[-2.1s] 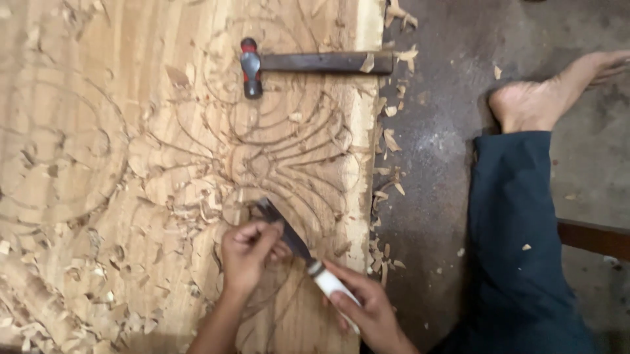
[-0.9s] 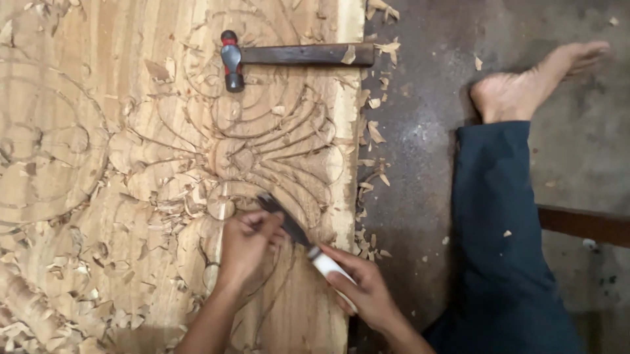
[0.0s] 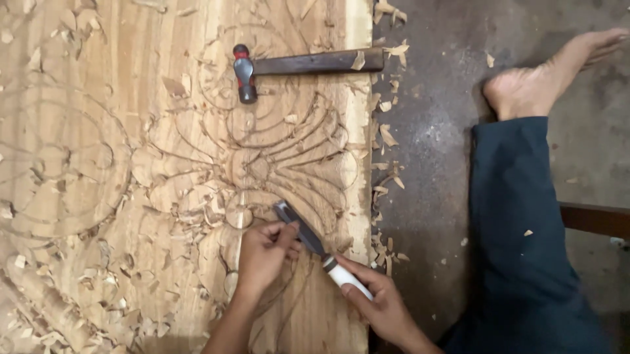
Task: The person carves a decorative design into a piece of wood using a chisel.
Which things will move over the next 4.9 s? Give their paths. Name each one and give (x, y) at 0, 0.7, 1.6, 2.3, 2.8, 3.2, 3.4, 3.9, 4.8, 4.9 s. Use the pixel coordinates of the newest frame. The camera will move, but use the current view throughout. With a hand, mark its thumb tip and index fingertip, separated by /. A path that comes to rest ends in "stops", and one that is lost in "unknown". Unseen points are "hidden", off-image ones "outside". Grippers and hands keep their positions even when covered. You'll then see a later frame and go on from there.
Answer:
chisel with white handle: (323, 256) (287, 238) (312, 268) (304, 255) (304, 254) (280, 272) (388, 245) (388, 318) (374, 317) (373, 315)
left hand: (295, 226)/(302, 233) (251, 212)/(258, 213) (295, 231)/(297, 241) (281, 222)/(285, 232) (278, 219)/(282, 229) (245, 245)/(253, 245) (277, 248)/(276, 235) (303, 300)/(306, 272) (297, 292)/(305, 281) (298, 289)/(310, 279)
right hand: (345, 291)/(338, 259) (309, 279)/(304, 252) (325, 312)/(327, 283) (321, 297)/(319, 268) (317, 288)/(313, 258) (307, 309)/(303, 274) (381, 296)/(399, 255) outside/(395, 318) outside/(379, 315) outside/(379, 315)

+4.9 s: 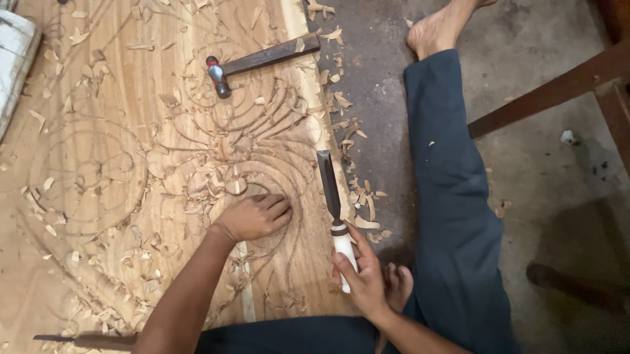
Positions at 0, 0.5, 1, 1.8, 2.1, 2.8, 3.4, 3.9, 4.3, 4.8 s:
chisel with white handle: (337, 221) (331, 223) (317, 252) (286, 273) (285, 267) (306, 232) (323, 238) (294, 266) (297, 258) (323, 222)
left hand: (277, 218)/(285, 209) (290, 210)/(287, 190) (218, 205)/(228, 200) (291, 230)/(282, 240) (289, 221)/(283, 235) (286, 209)/(277, 188) (213, 158)/(220, 163) (291, 232)/(283, 239) (291, 221)/(286, 232) (289, 211)/(285, 186)
right hand: (336, 255)/(343, 223) (331, 257)/(338, 226) (312, 283)/(324, 252) (282, 302)/(295, 273) (283, 295)/(294, 267) (305, 267)/(312, 246) (317, 268)/(331, 240) (295, 293)/(303, 266) (299, 284)/(306, 256) (317, 251)/(329, 223)

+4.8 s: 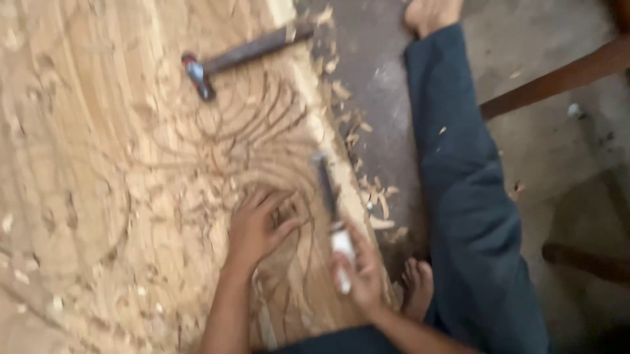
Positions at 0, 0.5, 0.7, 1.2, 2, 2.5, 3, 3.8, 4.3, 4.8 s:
chisel with white handle: (335, 222) (310, 268) (310, 272) (314, 264) (308, 282) (306, 268) (310, 274) (317, 267) (314, 257) (268, 250)
left hand: (299, 219)/(291, 192) (287, 218)/(282, 231) (302, 236)/(298, 243) (302, 229)/(300, 236) (299, 246)/(293, 251) (293, 229)/(289, 242) (293, 231)/(290, 239) (302, 230)/(297, 240) (295, 221)/(293, 232) (236, 221)/(235, 230)
right hand: (333, 255)/(340, 222) (318, 300)/(322, 268) (318, 301)/(320, 268) (325, 292)/(323, 260) (312, 316)/(317, 283) (308, 301)/(313, 267) (313, 306)/(315, 273) (325, 297)/(325, 265) (324, 286)/(322, 254) (289, 282)/(284, 249)

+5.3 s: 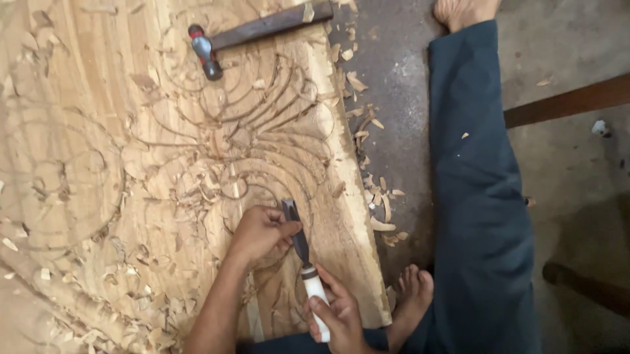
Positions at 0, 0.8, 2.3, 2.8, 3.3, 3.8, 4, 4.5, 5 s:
chisel with white handle: (307, 267) (312, 258) (317, 243) (294, 220) (299, 258) (293, 247) (297, 251) (278, 216) (303, 241)
left hand: (299, 227)/(294, 234) (298, 219)/(291, 230) (293, 207)/(290, 219) (266, 224)/(266, 217) (283, 216)/(284, 222) (274, 207)/(275, 218) (267, 205)/(271, 213) (250, 200)/(257, 198) (278, 202)/(283, 206)
right hand: (312, 300)/(318, 266) (321, 291)/(321, 257) (331, 272)/(325, 240) (310, 261)/(309, 223) (304, 293)/(311, 261) (300, 275)/(304, 243) (304, 284)/(308, 250) (295, 257)/(295, 225) (317, 271)/(316, 239)

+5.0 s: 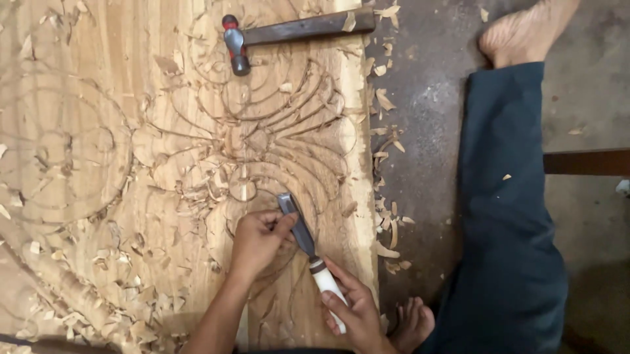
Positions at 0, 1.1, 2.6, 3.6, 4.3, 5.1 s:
chisel with white handle: (314, 261) (322, 256) (310, 259) (317, 250) (302, 251) (294, 243)
left hand: (295, 218)/(299, 223) (296, 218)/(297, 227) (288, 224)/(284, 234) (292, 221)/(289, 234) (263, 219)/(268, 222) (257, 206)/(263, 208)
right hand: (324, 294)/(326, 260) (336, 290)/(334, 256) (324, 291)/(325, 259) (336, 281)/(333, 250) (325, 283)/(320, 253) (319, 274)/(311, 242)

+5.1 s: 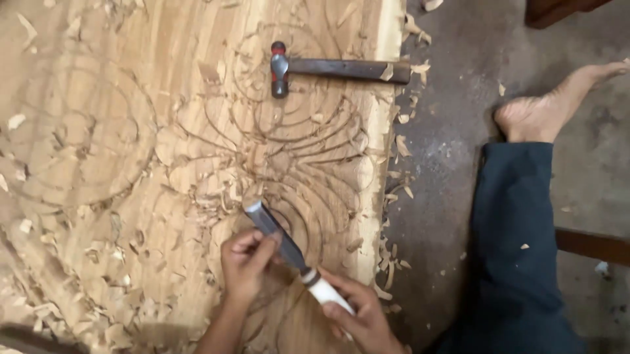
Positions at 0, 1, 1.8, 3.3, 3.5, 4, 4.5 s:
chisel with white handle: (305, 271) (307, 262) (326, 260) (328, 257) (328, 248) (302, 259) (313, 286)
left hand: (277, 228)/(281, 231) (273, 229)/(276, 237) (303, 229)/(305, 239) (298, 225)/(303, 236) (293, 221)/(299, 231) (277, 230)/(284, 232) (302, 242)/(302, 244)
right hand: (325, 307)/(320, 273) (327, 294)/(320, 262) (345, 286)/(336, 259) (415, 271)/(393, 253) (413, 260)/(388, 244) (322, 303)/(319, 258) (309, 325)/(321, 291)

